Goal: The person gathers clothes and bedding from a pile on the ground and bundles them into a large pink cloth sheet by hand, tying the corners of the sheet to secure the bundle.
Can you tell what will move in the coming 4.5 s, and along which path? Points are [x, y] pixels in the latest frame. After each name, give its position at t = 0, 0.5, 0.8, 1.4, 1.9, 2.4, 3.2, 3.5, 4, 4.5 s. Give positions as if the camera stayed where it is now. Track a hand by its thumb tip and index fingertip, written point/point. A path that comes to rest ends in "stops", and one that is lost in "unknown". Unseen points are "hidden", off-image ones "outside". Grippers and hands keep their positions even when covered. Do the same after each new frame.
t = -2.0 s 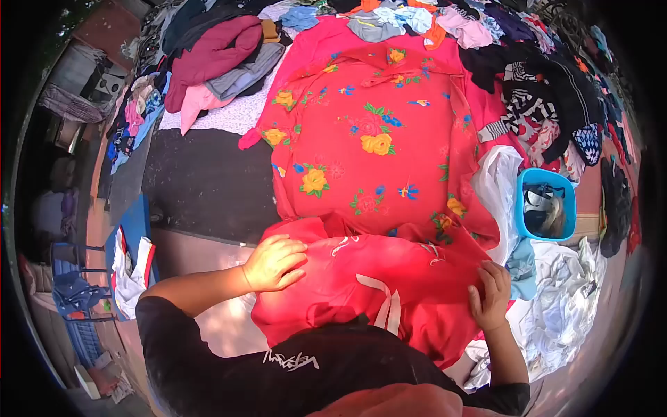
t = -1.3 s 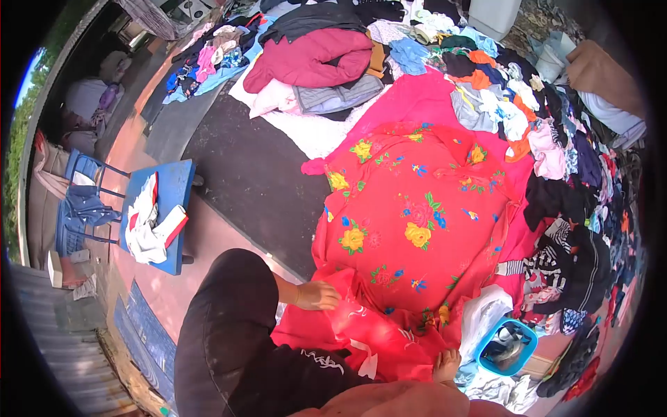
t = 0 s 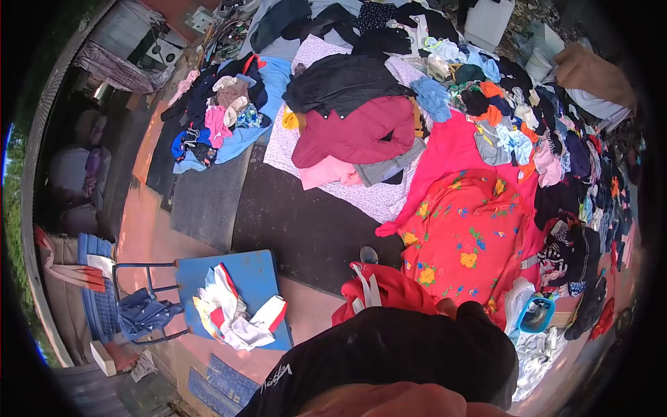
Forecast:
pink heart-patterned sheet: [349, 156] [349, 156] [349, 156] [349, 156] [365, 214] [371, 182] [338, 116] [330, 112] [328, 114] [299, 126]
left hand: [333, 309]/[332, 309] [271, 274]/[269, 273] [263, 193]/[261, 191] [309, 213]/[308, 206] [310, 207]/[311, 204] [307, 209]/[307, 206] [246, 201]/[246, 204] [236, 195]/[237, 199] [233, 176]/[235, 177] [264, 162]/[265, 165]
right hand: [436, 313]/[438, 311] [435, 274]/[434, 277] [377, 281]/[379, 283] [378, 220]/[379, 221] [385, 209]/[392, 207] [407, 197]/[405, 199] [414, 92]/[413, 95] [398, 57]/[391, 60] [363, 27]/[358, 37] [316, 90]/[316, 97]

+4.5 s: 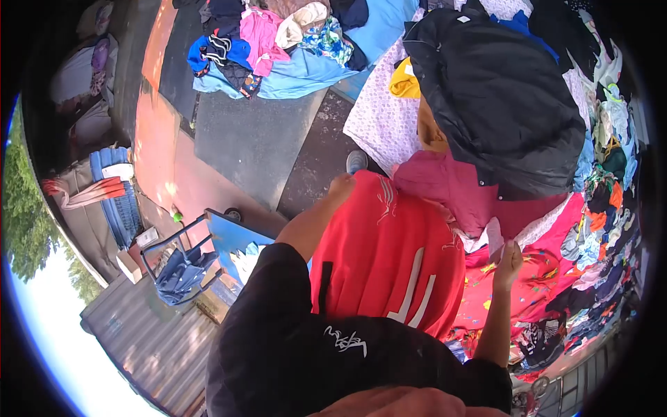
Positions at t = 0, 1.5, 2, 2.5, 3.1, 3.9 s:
pink heart-patterned sheet: [427, 136] [428, 117] [428, 123] [401, 70] [569, 266] [576, 144]
left hand: [352, 179]/[352, 179] [411, 145]/[414, 146] [397, 140]/[404, 139] [265, 55]/[267, 48] [355, 166]/[343, 123] [599, 261]/[601, 254]
right hand: [512, 242]/[503, 256] [445, 145]/[447, 142] [444, 146]/[445, 145] [501, 255]/[498, 257] unknown

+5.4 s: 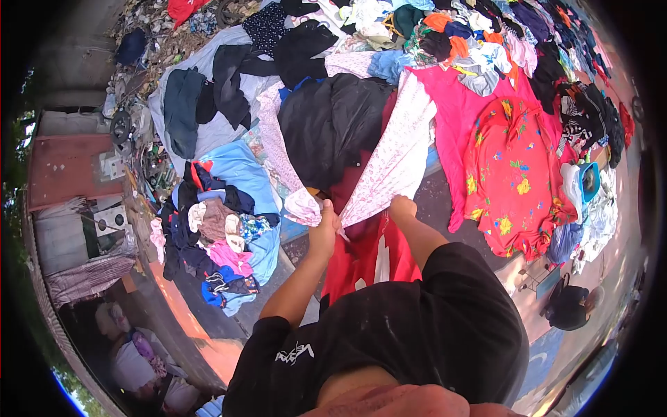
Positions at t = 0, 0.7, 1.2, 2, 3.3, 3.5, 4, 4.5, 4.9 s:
pink heart-patterned sheet: [360, 156] [274, 250] [318, 173] [324, 149] [348, 139] [351, 148] [348, 152] [349, 154] [342, 155]
pile of black and maroon jackets: [333, 130] [305, 149] [318, 146] [318, 149] [318, 164] [319, 170] [318, 172] [321, 178] [323, 171]
light blue garment: [390, 66] [390, 66] [390, 66] [390, 66] [390, 66] [393, 74] [399, 47] stops
left hand: [324, 201]/[328, 225] [151, 294]/[174, 307] [246, 195]/[254, 209] [274, 205]/[285, 208] [323, 160]/[318, 163] [320, 177]/[317, 174] [321, 176]/[314, 176] [318, 181]/[311, 180] [325, 168]/[318, 169]
right hand: [393, 206]/[398, 202] [280, 310]/[291, 309] [420, 182]/[420, 182] [317, 130]/[307, 114] [409, 107]/[415, 104] [403, 105]/[404, 98] [404, 56]/[406, 50] [411, 135]/[413, 132] [408, 124]/[409, 125]

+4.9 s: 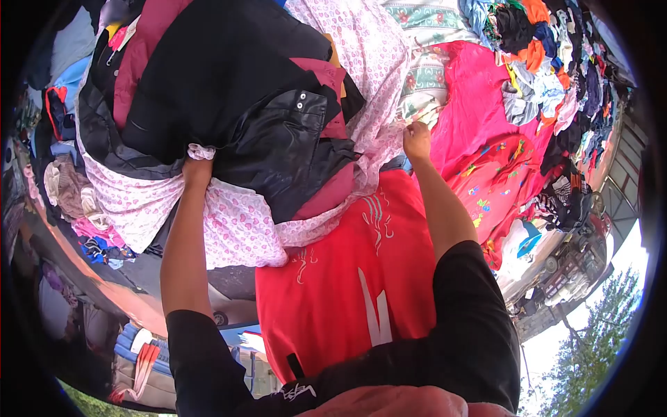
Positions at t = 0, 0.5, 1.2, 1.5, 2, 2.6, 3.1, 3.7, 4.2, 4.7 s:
pink heart-patterned sheet: [255, 141] [262, 230] [348, 385] outside hidden hidden [185, 388] [265, 402] [182, 92] [168, 67]
pile of black and maroon jackets: [224, 104] [202, 111] [200, 182] [172, 210] [195, 414] [158, 218] [193, 178] [228, 154] [222, 88] [188, 61]
left hand: [216, 153]/[203, 147] [124, 278]/[142, 285] [145, 409]/[164, 412] [139, 412]/[161, 414] unknown
right hand: [410, 128]/[410, 128] [523, 251]/[518, 254] [538, 292]/[541, 287] [501, 360]/[500, 358] outside unknown

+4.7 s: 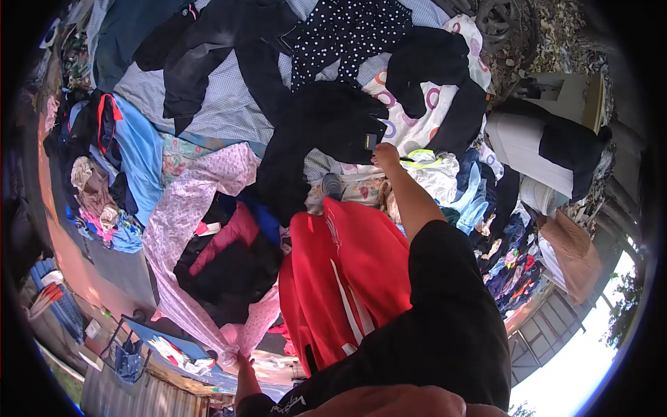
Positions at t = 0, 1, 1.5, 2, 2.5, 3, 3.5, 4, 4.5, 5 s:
pink heart-patterned sheet: [214, 245] [212, 233] [215, 244] [215, 247] [213, 249] [212, 249] [212, 252] [216, 248] [212, 253] [196, 267]
black trousers: [318, 130] [380, 101] [429, 109] [430, 132] [583, 220] [383, 104] [496, 127] [425, 101] [409, 89] [383, 100]
left hand: [235, 348]/[233, 349] [232, 331]/[229, 332] [231, 342]/[229, 341] [231, 343]/[229, 342] [231, 342]/[231, 343] [231, 341]/[229, 341] [232, 342]/[231, 343] [230, 342]/[229, 342] [235, 341]/[233, 340] [233, 328]/[229, 328]
right hand: [374, 150]/[374, 146] [447, 71]/[445, 78] [526, 111]/[521, 106] [546, 113]/[540, 109] unknown

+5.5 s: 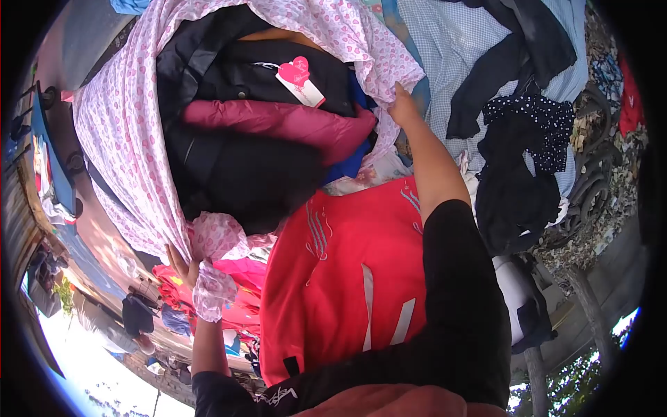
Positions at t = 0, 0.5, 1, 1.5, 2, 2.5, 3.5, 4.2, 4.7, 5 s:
pink heart-patterned sheet: [229, 109] [116, 175] hidden [94, 377] [61, 346] [72, 310] [211, 327] [216, 286] [220, 277] [226, 271]
pile of black and maroon jackets: [261, 125] [192, 203] hidden [97, 356] [47, 299] [56, 252] [188, 354] [196, 319] [196, 308] [206, 303]
plain salmon-pink garment: hidden hidden hidden [42, 164] [64, 104] [104, 78] [104, 78] [168, 113] [218, 132] [243, 142]
left hand: [202, 259]/[199, 264] [133, 328]/[127, 320] unknown
right hand: [395, 107]/[400, 88] [426, 257]/[435, 243] unknown

